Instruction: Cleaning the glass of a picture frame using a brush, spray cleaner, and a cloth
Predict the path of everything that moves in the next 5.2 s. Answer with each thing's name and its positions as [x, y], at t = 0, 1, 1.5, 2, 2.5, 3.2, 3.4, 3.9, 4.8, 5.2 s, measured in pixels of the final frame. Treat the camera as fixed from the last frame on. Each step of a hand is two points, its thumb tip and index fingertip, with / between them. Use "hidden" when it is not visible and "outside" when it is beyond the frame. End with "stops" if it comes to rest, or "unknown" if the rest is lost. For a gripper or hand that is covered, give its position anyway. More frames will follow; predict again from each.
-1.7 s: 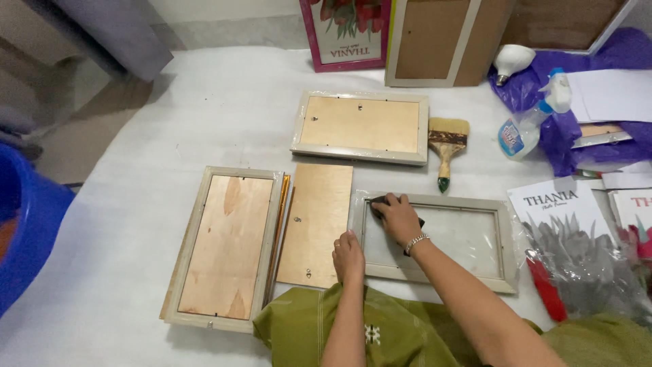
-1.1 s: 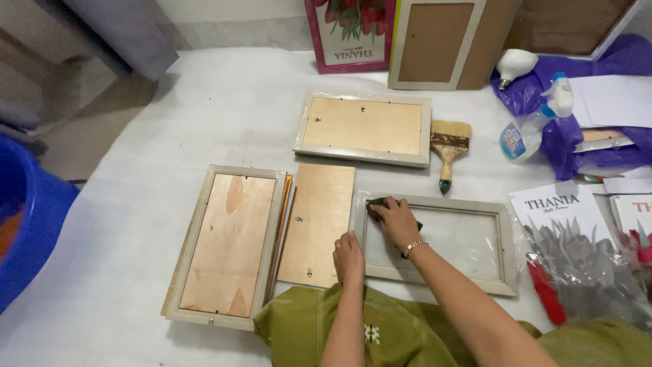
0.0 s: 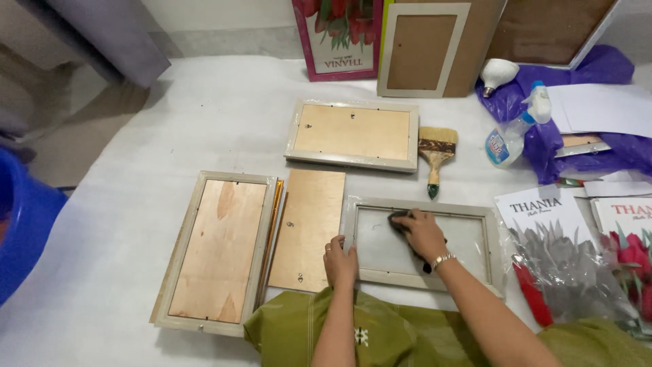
black cleaning cloth: [400, 222] [438, 272] [443, 249] [455, 226] [461, 224] [457, 224] [458, 236] [458, 223] [413, 258] [405, 217]
right hand: [407, 232]/[395, 222] [445, 279]/[434, 273] [453, 258]/[441, 250] [460, 233]/[448, 219] [467, 230]/[458, 213] [461, 229]/[461, 215] [461, 243]/[462, 230] [463, 225]/[460, 214] [423, 269]/[412, 255] [411, 224]/[404, 210]

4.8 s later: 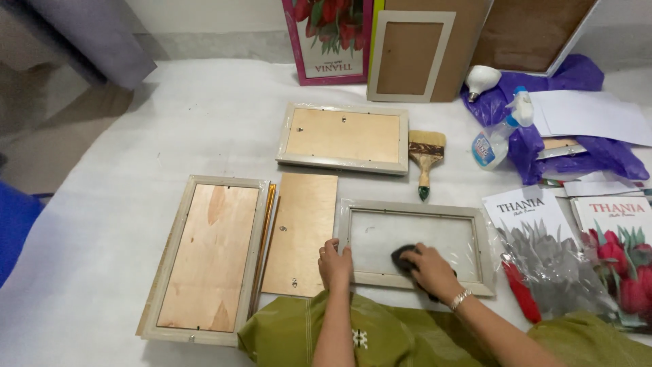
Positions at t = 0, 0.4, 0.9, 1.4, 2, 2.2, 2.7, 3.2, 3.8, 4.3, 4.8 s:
black cleaning cloth: [404, 260] [396, 219] [381, 219] [365, 223] [358, 228] [358, 218] [372, 219] [387, 234] [413, 230] [429, 270] [429, 243]
left hand: [348, 249]/[339, 243] [348, 248]/[339, 243] [347, 248]/[339, 242] [345, 248]/[338, 242] [342, 245]/[338, 243] [340, 245]/[338, 242] [341, 246]/[338, 242] [343, 248]/[338, 242] [345, 250]/[338, 240] [341, 257]/[337, 240] [342, 261]/[335, 242]
right hand: [414, 271]/[403, 257] [402, 227]/[395, 213] [388, 226]/[380, 216] [371, 231]/[362, 220] [367, 235]/[355, 224] [366, 225]/[355, 215] [381, 226]/[368, 216] [398, 242]/[383, 231] [423, 239]/[408, 228] [433, 282]/[424, 270] [439, 255]/[423, 242]

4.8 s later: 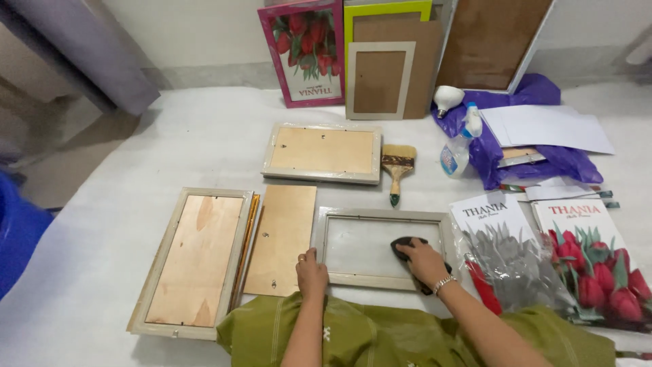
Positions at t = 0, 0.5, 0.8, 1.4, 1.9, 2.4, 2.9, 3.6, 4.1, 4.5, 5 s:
black cleaning cloth: [402, 250] [418, 230] [420, 279] [428, 274] [427, 256] [423, 251] [410, 250] [390, 234] [361, 240] [343, 269] [337, 248]
right hand: [412, 260]/[397, 249] [426, 236]/[415, 226] [425, 285]/[417, 277] [427, 275]/[432, 271] [432, 241]/[440, 233] [425, 236]/[434, 230] [418, 257]/[404, 249] [393, 237]/[383, 225] [366, 245]/[355, 237] [354, 275]/[337, 270] [344, 256]/[332, 247]

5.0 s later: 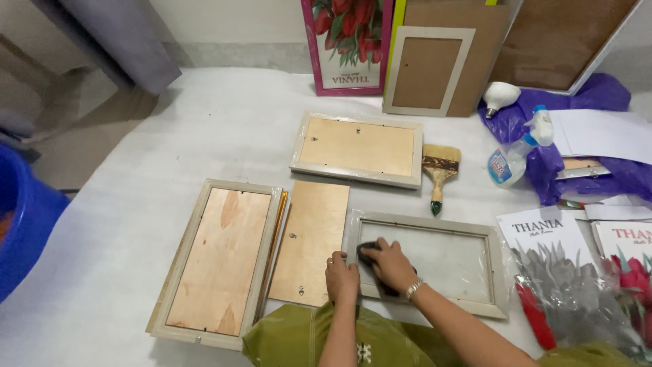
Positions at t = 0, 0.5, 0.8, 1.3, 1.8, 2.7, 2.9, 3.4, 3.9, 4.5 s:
black cleaning cloth: [369, 254] [366, 234] [421, 248] [439, 261] [371, 250] [372, 257] [366, 256] [472, 276] [364, 262] [469, 282]
right hand: [376, 263]/[363, 252] [369, 235]/[364, 221] [423, 250]/[419, 232] [445, 243]/[455, 241] [372, 251]/[370, 235] [373, 260]/[374, 242] [370, 259]/[364, 246] [483, 280]/[474, 266] [375, 263]/[363, 264] [475, 281]/[469, 287]

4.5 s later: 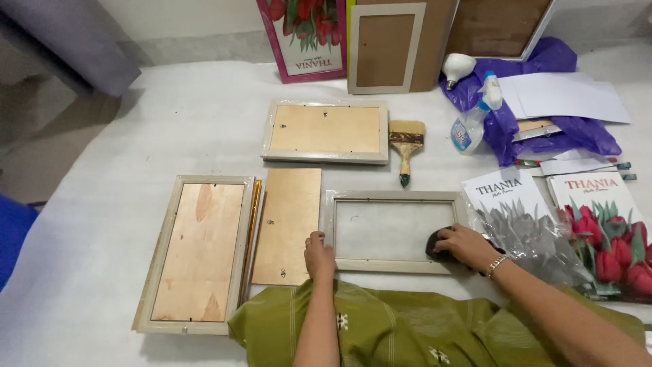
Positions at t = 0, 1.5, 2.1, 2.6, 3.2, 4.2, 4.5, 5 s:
black cleaning cloth: [438, 246] [386, 237] [451, 241] [373, 238] [440, 229] [404, 215] [427, 213] [340, 208]
right hand: [444, 245]/[439, 251] [389, 238]/[386, 245] [454, 250]/[453, 251] [377, 242]/[377, 247] [442, 230]/[443, 238] [416, 218]/[405, 224] [440, 217]/[429, 222] [349, 214]/[336, 210]

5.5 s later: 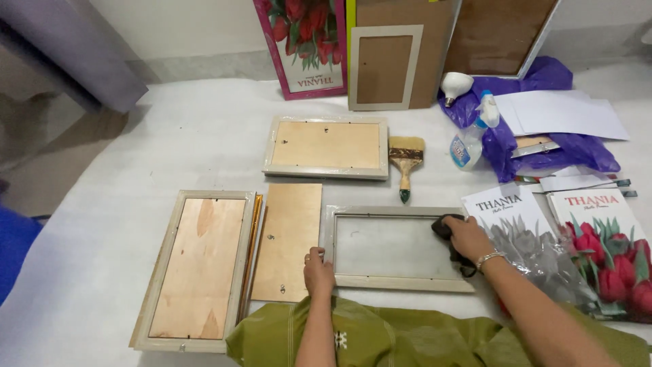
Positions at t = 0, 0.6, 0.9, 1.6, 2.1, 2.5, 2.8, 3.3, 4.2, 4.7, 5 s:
black cleaning cloth: [445, 230] [345, 229] [367, 233] [378, 244] [389, 246] [434, 255] [352, 248] [425, 259] [357, 253] [436, 255] [364, 253]
right hand: [457, 236]/[447, 224] [351, 236]/[342, 223] [371, 236]/[364, 223] [379, 237]/[383, 225] [398, 250]/[388, 242] [437, 249]/[431, 242] [357, 252]/[351, 243] [436, 261]/[426, 256] [370, 257]/[358, 258] [445, 254]/[436, 261] [374, 256]/[364, 259]

